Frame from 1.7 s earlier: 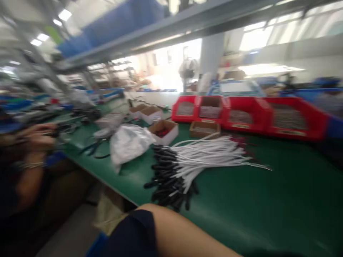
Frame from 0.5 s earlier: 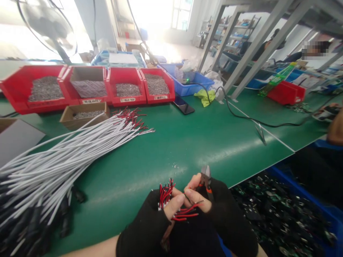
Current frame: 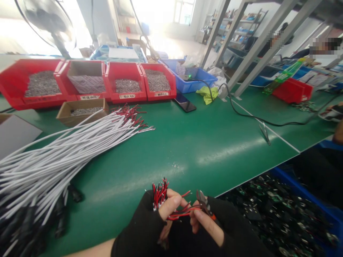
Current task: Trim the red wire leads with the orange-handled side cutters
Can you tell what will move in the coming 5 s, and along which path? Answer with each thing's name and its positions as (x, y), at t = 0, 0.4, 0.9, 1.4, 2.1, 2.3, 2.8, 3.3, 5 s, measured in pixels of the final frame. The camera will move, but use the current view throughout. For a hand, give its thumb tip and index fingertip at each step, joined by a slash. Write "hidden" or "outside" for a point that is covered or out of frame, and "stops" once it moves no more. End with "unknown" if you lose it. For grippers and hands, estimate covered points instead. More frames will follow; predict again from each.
small cable bundle with red leads: (165, 203) (169, 209) (170, 209) (170, 208) (171, 208) (171, 208) (171, 207) (171, 207) hidden
left hand: (186, 194)/(186, 209) (187, 202)/(193, 215) (188, 200)/(195, 214) (184, 198)/(189, 209) (183, 199)/(188, 203) stops
right hand: (193, 208)/(191, 219) (190, 212)/(182, 212) (194, 215)/(188, 215) (190, 210)/(185, 221) (190, 212)/(189, 220) (189, 213)/(186, 213) (190, 212)/(187, 219) (189, 212)/(184, 214) unknown

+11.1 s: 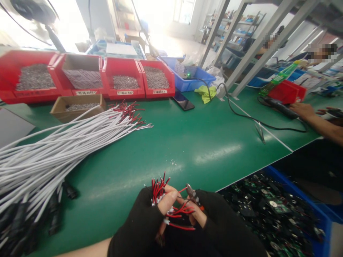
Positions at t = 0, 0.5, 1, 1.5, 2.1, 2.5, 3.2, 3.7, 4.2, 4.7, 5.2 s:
orange-handled side cutters: (194, 197) (194, 197) (194, 197) (194, 195) (200, 184) (217, 188) (199, 180) (207, 178) (214, 186) (209, 181) (201, 199)
small cable bundle with red leads: (165, 201) (164, 200) (165, 200) (164, 199) (166, 200) (168, 205) (170, 209) (168, 209) (168, 209) (168, 209) (166, 207)
left hand: (179, 191)/(179, 208) (181, 191)/(178, 208) (179, 191)/(178, 206) (181, 192)/(179, 206) (178, 190)/(174, 205) (179, 202)/(178, 192) (190, 200)/(189, 200) (184, 195)/(182, 206) (186, 196)/(183, 211) (183, 194)/(183, 210) (180, 193)/(187, 202)
right hand: (188, 200)/(184, 209) (188, 202)/(180, 200) (187, 198)/(178, 203) (187, 196)/(181, 206) (186, 190)/(184, 192) (193, 197)/(195, 209) (180, 189)/(178, 191) (183, 190)/(185, 195) (191, 193)/(189, 192) (187, 193)/(186, 193) (188, 200)/(190, 212)

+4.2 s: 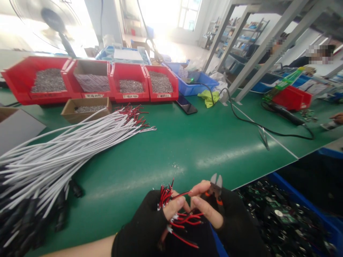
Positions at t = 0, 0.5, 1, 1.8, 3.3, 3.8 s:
orange-handled side cutters: (216, 190) (211, 186) (203, 203) (202, 205) (199, 205) (201, 200)
left hand: (188, 199)/(185, 215) (186, 197)/(184, 213) (183, 196)/(189, 205) (188, 195)/(191, 202) (185, 193)/(189, 201) (184, 195)/(190, 206)
right hand: (193, 196)/(191, 196) (189, 196)/(188, 197) (189, 204)/(191, 216) (195, 217)/(199, 226) (193, 213)/(191, 204) (197, 208)/(191, 198)

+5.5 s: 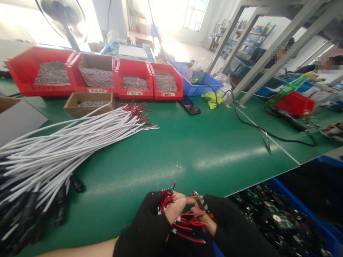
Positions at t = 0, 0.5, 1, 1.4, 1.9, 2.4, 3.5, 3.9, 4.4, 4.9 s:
orange-handled side cutters: (203, 204) (202, 203) (209, 194) (217, 190) (201, 187) (212, 186) (201, 209) stops
left hand: (188, 197)/(191, 208) (188, 196)/(189, 206) (189, 199)/(182, 217) (187, 208)/(186, 196) (196, 213)/(193, 200) (196, 204)/(189, 216) (186, 196)/(183, 208) stops
right hand: (197, 209)/(194, 203) (196, 202)/(194, 210) (191, 203)/(189, 205) (195, 197)/(195, 205) (186, 199)/(182, 191) (193, 195)/(191, 197) (190, 216)/(186, 211) (190, 217)/(187, 209) (193, 216)/(190, 224) (189, 219)/(186, 209)

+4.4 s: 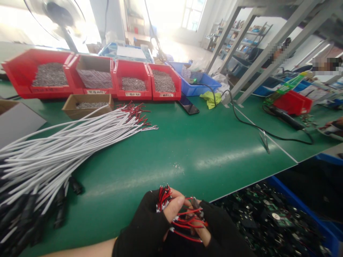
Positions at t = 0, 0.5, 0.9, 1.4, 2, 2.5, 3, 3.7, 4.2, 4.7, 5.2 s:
orange-handled side cutters: (198, 209) (197, 208) (196, 207) (196, 207) (209, 198) (213, 198) (200, 204) (196, 207) (196, 206) (195, 203) (209, 189)
right hand: (191, 215)/(189, 223) (188, 218)/(185, 208) (186, 221)/(183, 209) (187, 219)/(183, 209) (191, 201)/(189, 207) (188, 207)/(190, 215) (193, 209)/(188, 210) (187, 218)/(185, 208) (185, 217)/(185, 210) (186, 214)/(183, 206) (189, 197)/(187, 188)

